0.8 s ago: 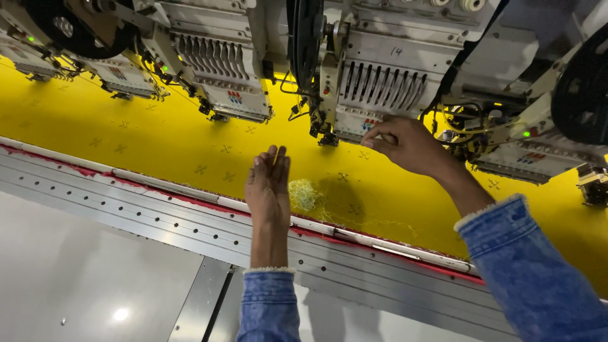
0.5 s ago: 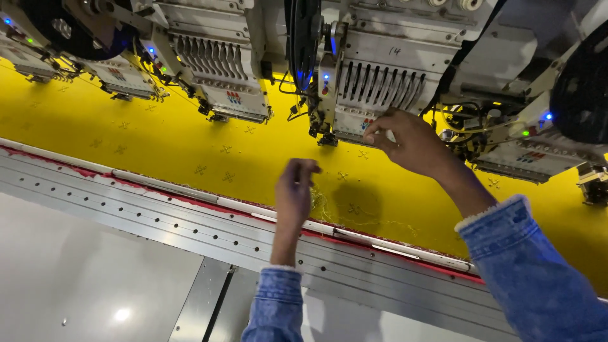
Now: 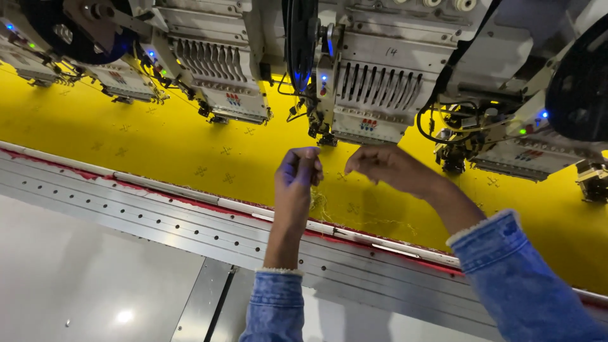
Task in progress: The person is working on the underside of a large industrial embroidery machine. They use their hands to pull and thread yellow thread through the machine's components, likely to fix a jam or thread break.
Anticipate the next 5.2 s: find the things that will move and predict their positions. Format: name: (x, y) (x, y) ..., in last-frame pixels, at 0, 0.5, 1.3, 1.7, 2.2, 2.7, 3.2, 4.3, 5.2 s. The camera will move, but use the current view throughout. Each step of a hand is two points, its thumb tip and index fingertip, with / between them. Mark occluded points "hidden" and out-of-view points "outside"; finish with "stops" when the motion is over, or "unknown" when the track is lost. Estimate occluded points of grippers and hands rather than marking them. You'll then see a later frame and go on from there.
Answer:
thin yellow thread strand: (331, 163) (350, 161) (335, 152) (351, 160) (358, 164) (353, 177) (340, 173) (339, 170) (341, 182)
left hand: (311, 153)/(320, 156) (340, 169)/(346, 165) (307, 155)/(311, 152) (342, 164)/(346, 164) (348, 179)/(360, 174) (344, 187)/(353, 194) (317, 180)/(320, 177) (318, 170)/(325, 168) (319, 196)/(321, 194)
right hand: (353, 167)/(346, 174) (360, 150)/(352, 153) (361, 152)/(354, 149) (360, 150)/(353, 150) (360, 154)/(354, 157) (356, 169)/(347, 172) (366, 169)/(358, 169) (359, 167)/(350, 168) (374, 172)/(365, 169)

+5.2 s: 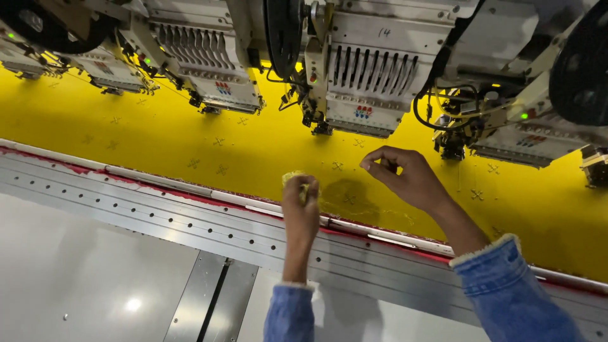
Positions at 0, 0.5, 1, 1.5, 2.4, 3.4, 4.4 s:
thin yellow thread strand: (336, 174) (343, 200) (342, 191) (341, 184) (331, 158) (336, 185) (332, 162)
left hand: (315, 189)/(316, 187) (348, 261)/(341, 255) unknown
right hand: (370, 163)/(361, 161) (348, 166)/(346, 160) (340, 175)/(337, 174) (347, 206)/(342, 203) (333, 135)/(335, 140) (345, 203)/(342, 201) (340, 124)/(340, 131)

